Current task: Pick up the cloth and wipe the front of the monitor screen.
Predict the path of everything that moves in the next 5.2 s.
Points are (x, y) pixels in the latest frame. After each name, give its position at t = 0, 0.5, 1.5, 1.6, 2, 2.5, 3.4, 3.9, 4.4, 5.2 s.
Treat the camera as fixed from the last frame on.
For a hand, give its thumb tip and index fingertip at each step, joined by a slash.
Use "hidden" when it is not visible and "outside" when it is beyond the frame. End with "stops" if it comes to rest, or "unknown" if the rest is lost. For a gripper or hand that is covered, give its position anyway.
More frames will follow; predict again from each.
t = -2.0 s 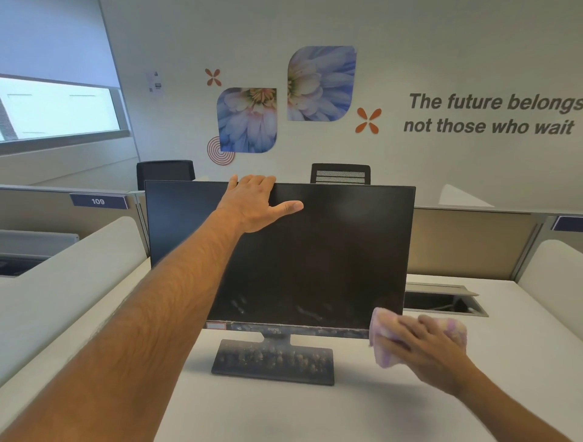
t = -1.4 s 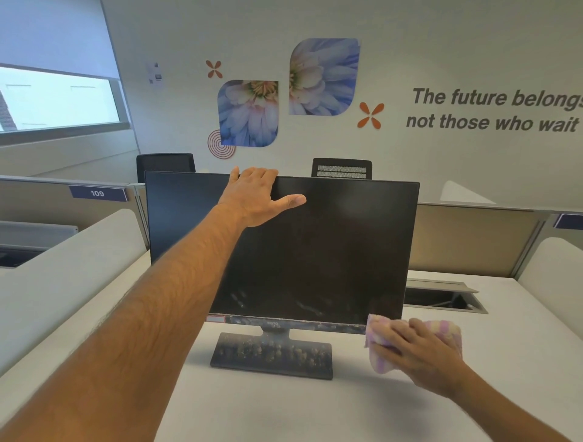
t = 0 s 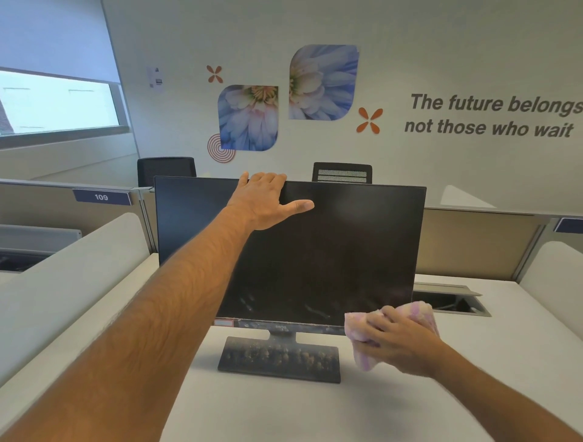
pink striped cloth: (387, 334) (385, 313) (365, 333) (370, 307) (364, 306) (357, 309) (341, 333) (343, 307) (336, 314) (320, 336)
left hand: (309, 203)/(282, 178) (305, 204)/(282, 176) (296, 205)/(275, 174) (294, 205)/(274, 174) (290, 204)/(270, 174) (282, 203)/(264, 175) (265, 202)/(249, 175) (258, 201)/(242, 175) (250, 201)/(236, 175) (239, 200)/(226, 174)
right hand: (411, 370)/(366, 342) (394, 341)/(365, 313) (381, 364)/(347, 334) (372, 346)/(347, 313) (365, 346)/(342, 313) (360, 359)/(331, 328) (357, 373)/(322, 344) (342, 349)/(319, 316) (332, 352)/(309, 322) (332, 372)/(300, 347)

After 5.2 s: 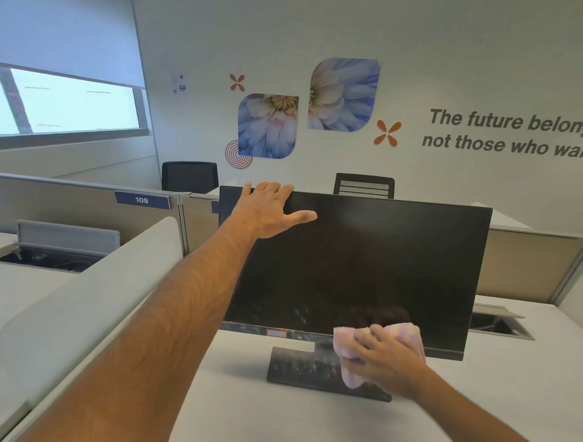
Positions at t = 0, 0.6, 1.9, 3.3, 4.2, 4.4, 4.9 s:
pink striped cloth: (375, 352) (379, 314) (360, 325) (343, 314) (328, 320) (321, 330) (320, 306)
left hand: (311, 213)/(290, 186) (307, 213)/(286, 186) (293, 213)/(277, 185) (281, 212)/(267, 185) (272, 211)/(259, 184) stops
right hand: (389, 390)/(356, 363) (373, 351)/(355, 320) (362, 370)/(334, 341) (339, 350)/(320, 319) (321, 354)/(300, 326) (321, 361)/(298, 337) (314, 343)/(295, 314)

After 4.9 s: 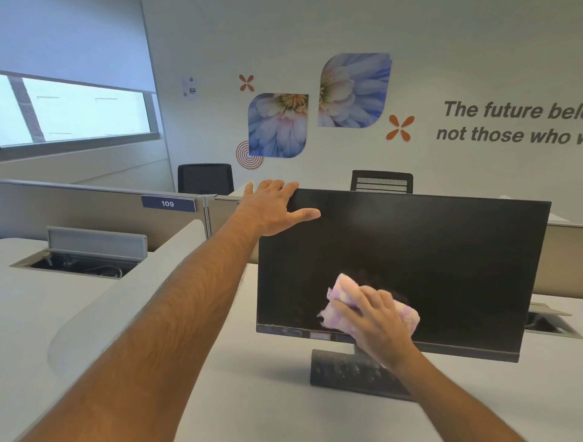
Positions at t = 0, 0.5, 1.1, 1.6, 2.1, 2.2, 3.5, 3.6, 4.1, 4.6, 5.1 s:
pink striped cloth: (364, 308) (357, 323) (341, 326) (329, 304) (316, 332) (314, 335) (292, 314) (293, 312) (295, 336) (288, 338) (316, 347)
left hand: (314, 212)/(294, 184) (313, 212)/(293, 184) (308, 211)/(289, 183) (306, 211)/(288, 183) (305, 209)/(288, 183) (304, 210)/(287, 184) (302, 206)/(287, 186) (302, 205)/(286, 186) (300, 206)/(286, 185) (301, 207)/(286, 188) (302, 206)/(285, 192)
right hand: (360, 346)/(340, 316) (356, 357)/(331, 332) (344, 352)/(318, 332) (323, 335)/(305, 310) (315, 358)/(291, 341) (312, 352)/(289, 338) (284, 336)/(265, 318) (284, 342)/(266, 325) (286, 356)/(267, 342) (278, 360)/(264, 344) (303, 375)/(293, 353)

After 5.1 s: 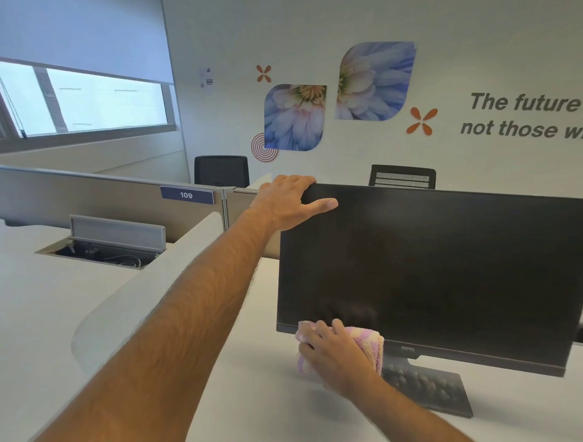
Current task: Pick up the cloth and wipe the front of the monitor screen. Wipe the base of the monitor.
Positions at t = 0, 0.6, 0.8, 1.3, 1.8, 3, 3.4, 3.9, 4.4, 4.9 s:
pink striped cloth: (339, 349) (351, 349) (374, 355) (463, 376) outside (505, 438) outside outside outside outside
left hand: (332, 201)/(311, 186) (334, 203)/(312, 183) (338, 205)/(313, 182) (390, 212)/(347, 182) (454, 219)/(407, 186) (477, 345)/(468, 375) (475, 359)/(501, 397) (448, 407)/(430, 422) (499, 428)/(471, 389) (461, 372)/(490, 401)
right hand: (326, 377)/(315, 354) (331, 362)/(318, 342) (353, 365)/(337, 344) (448, 397)/(423, 367) outside/(552, 409) (500, 391)/(483, 384) (471, 397)/(453, 391) outside (492, 425)/(462, 408) outside/(464, 425)

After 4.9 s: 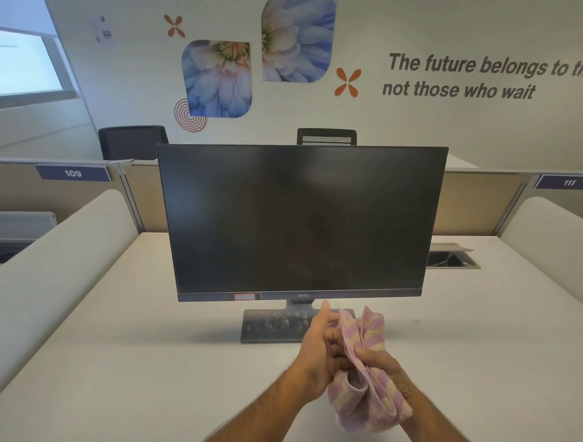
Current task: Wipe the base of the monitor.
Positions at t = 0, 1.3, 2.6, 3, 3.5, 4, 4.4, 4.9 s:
pink striped cloth: (366, 372) (356, 337) (352, 335) (355, 336) (331, 333) (321, 329) (316, 328) (306, 328)
left hand: (332, 306)/(356, 324) (266, 150)/(241, 151) stops
right hand: (352, 367)/(333, 348) (331, 322)/(338, 303) (326, 319)/(338, 305) (328, 320)/(339, 308) (309, 326)/(312, 311) (295, 328)/(299, 312) (291, 311)/(304, 307) (280, 321)/(288, 306)

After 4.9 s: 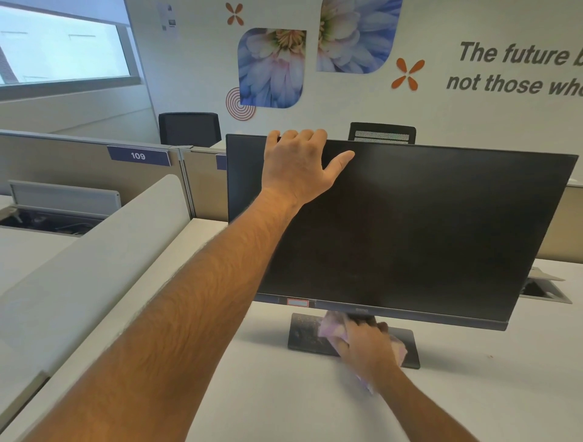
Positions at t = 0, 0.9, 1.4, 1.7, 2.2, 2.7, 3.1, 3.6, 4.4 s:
pink striped cloth: (360, 344) (352, 345) (323, 343) (331, 339) (319, 338) (328, 348) (411, 364) (320, 344) (363, 348)
right hand: (333, 332)/(340, 317) (322, 344)/(328, 317) (300, 349)/(299, 320) (305, 337)/(309, 311) (295, 340)/(297, 313) (304, 348)/(309, 315) (388, 343)/(399, 323) (294, 352)/(299, 319) (343, 332)/(347, 314)

